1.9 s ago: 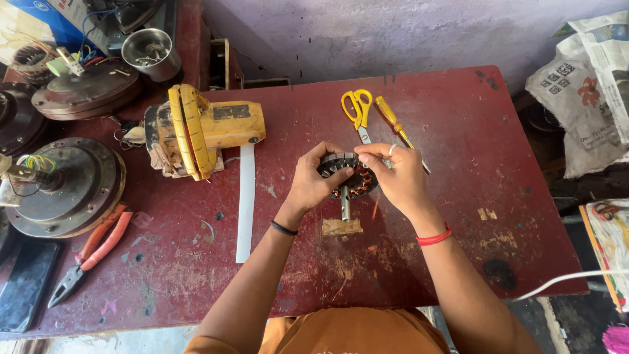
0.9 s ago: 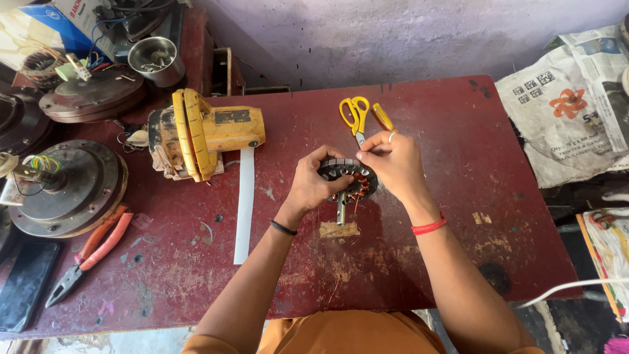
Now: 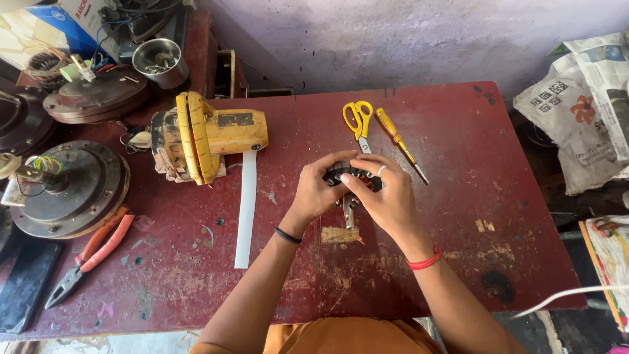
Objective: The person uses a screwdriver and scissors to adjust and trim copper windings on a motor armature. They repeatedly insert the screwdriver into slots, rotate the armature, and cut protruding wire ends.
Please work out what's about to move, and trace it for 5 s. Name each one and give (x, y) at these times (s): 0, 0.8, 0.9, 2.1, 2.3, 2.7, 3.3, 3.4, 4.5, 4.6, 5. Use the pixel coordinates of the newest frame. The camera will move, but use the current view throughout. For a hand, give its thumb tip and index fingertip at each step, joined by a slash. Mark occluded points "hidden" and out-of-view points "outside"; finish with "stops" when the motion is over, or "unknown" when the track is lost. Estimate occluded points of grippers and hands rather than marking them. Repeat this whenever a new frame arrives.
black motor armature with copper windings: (350, 184) (350, 184) (351, 184) (350, 182) (352, 183) (351, 181) (353, 181) (352, 182) (334, 175) (333, 177) (329, 177)
left hand: (352, 184)/(354, 153) (343, 186)/(350, 166) (343, 187)/(351, 166) (333, 158)/(345, 169) (342, 163)/(346, 175) (351, 180)/(346, 174) (354, 179)/(352, 159) (352, 175)/(350, 154) (321, 154)/(326, 150) (318, 154)/(324, 149) (320, 153)/(328, 154)
right hand: (349, 179)/(355, 163) (357, 194)/(357, 190) (358, 193)/(358, 190) (353, 194)/(351, 192) (351, 197)/(348, 195) (350, 199)/(348, 200) (356, 220)/(356, 227) (347, 230)/(349, 236) (349, 173)/(353, 152) (347, 174)/(349, 154) (343, 170)/(341, 155)

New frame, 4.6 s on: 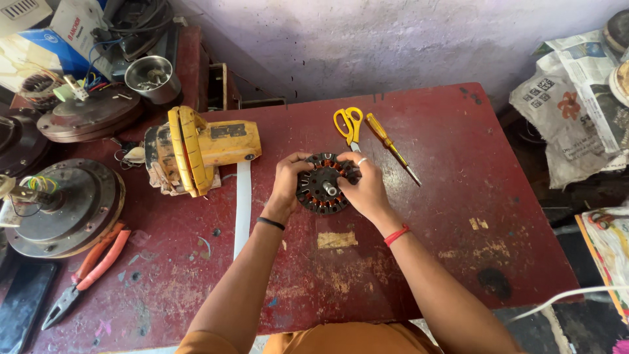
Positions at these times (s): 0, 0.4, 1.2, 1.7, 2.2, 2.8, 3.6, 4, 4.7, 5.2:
black motor armature with copper windings: (326, 184) (322, 184) (323, 184) (323, 187) (324, 188) (325, 186) (335, 187) stops
yellow-handled scissors: (351, 132) (351, 132) (351, 132) (351, 132) (351, 132) (351, 132) (351, 132) (351, 132) (341, 159) (335, 155)
yellow-handled screwdriver: (388, 143) (388, 143) (388, 143) (388, 143) (388, 143) (388, 143) (388, 143) (388, 143) (388, 143) (380, 127)
left hand: (310, 162)/(316, 157) (312, 161)/(320, 162) (311, 158)/(318, 165) (319, 163)/(322, 166) (316, 159)/(320, 167) (321, 172)/(319, 167) (335, 179)/(327, 170) (335, 181)/(330, 175) (338, 180)/(337, 176) (339, 180)/(336, 171)
right hand: (340, 180)/(340, 161) (335, 176)/(332, 162) (337, 175)/(336, 154) (331, 161)/(332, 167) (329, 161)/(330, 168) (331, 163)/(334, 167) (342, 168)/(344, 166) (370, 179)/(377, 167) (376, 191)/(378, 194) (385, 153)/(383, 154)

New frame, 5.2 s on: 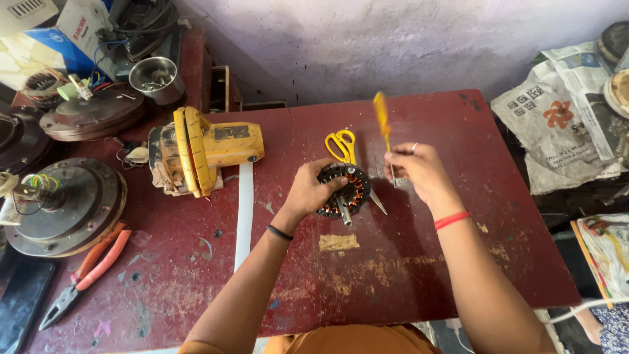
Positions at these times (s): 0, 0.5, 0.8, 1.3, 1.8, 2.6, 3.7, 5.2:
yellow-handled screwdriver: (384, 130) (419, 135) (417, 137) (415, 153) (411, 128) (400, 207) (361, 125) (382, 125)
right hand: (389, 156)/(387, 157) (371, 156)/(378, 152) (370, 154)/(375, 151) (367, 162)/(371, 161) (370, 151)/(373, 149) (356, 184)/(361, 182) (348, 161)/(349, 160) (355, 158)/(356, 157)

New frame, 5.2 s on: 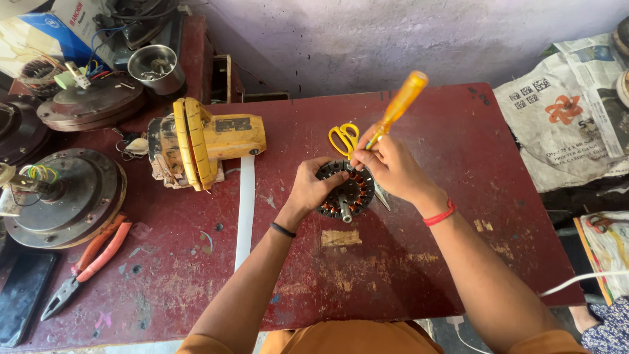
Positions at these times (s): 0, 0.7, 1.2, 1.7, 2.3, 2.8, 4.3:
yellow-handled screwdriver: (387, 120) (415, 166) (415, 160) (414, 158) (417, 142) (403, 114) (381, 219)
right hand: (358, 153)/(360, 153) (368, 172)/(370, 168) (371, 168)/(372, 166) (368, 168)/(370, 165) (372, 158)/(375, 155) (371, 144)/(372, 142) (356, 182)/(361, 193)

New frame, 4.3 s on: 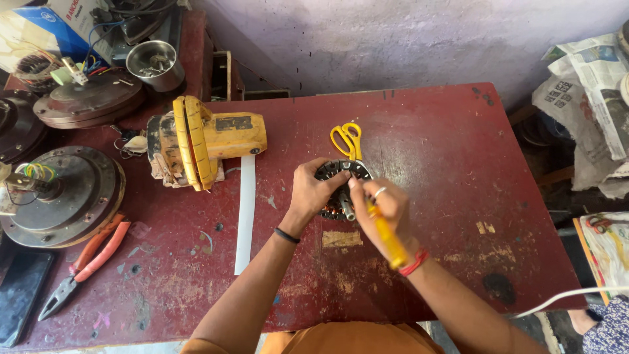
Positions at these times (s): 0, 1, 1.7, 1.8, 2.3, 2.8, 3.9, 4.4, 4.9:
black motor armature with copper windings: (342, 189) (348, 192) (348, 188) (348, 189) (349, 190) (331, 191) (333, 169) stops
yellow-handled screwdriver: (379, 222) (438, 231) (374, 235) (367, 227) (368, 196) (445, 167) (396, 210) stops
left hand: (345, 174)/(339, 170) (354, 181)/(345, 163) (354, 180)/(346, 163) (354, 179)/(346, 163) (355, 181)/(349, 168) (319, 167)/(323, 162) (333, 161)/(337, 151) (341, 166)/(339, 151) (338, 167)/(333, 149)
right hand: (354, 185)/(359, 196) (392, 173)/(388, 194) (356, 186)/(370, 200) (357, 183)/(372, 200) (355, 169)/(365, 185) (426, 169)/(434, 170) (329, 170)/(333, 177) (361, 190)/(366, 201) (373, 202)/(343, 205)

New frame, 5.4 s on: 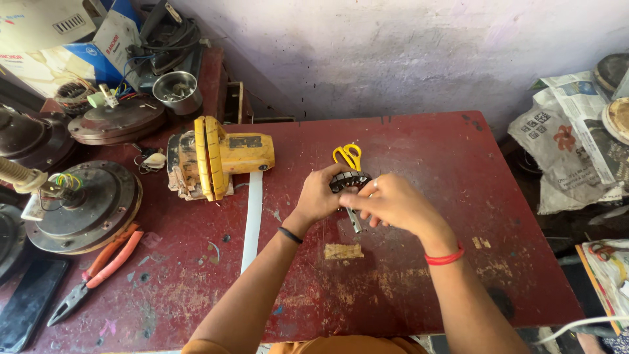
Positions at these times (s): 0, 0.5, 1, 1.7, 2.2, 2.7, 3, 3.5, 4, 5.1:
yellow-handled screwdriver: (395, 196) (395, 196) (395, 196) (395, 196) (395, 196) (395, 196) (395, 196) (395, 196) (419, 145) (386, 126)
left hand: (353, 189)/(350, 176) (353, 189)/(352, 174) (352, 192)/(354, 168) (343, 188)/(346, 165) (331, 180)/(335, 170) (341, 178)/(333, 174) (341, 175)/(338, 159) (346, 177)/(343, 163) (349, 182)/(353, 167) (350, 181)/(351, 165)
right hand: (349, 202)/(361, 210) (371, 170)/(371, 167) (364, 158)/(365, 157) (349, 182)/(349, 178) (347, 195)/(346, 191) (340, 206)/(341, 207) (325, 243)/(327, 247) (399, 216)/(408, 205) (405, 183)/(409, 188) (363, 159)/(363, 158)

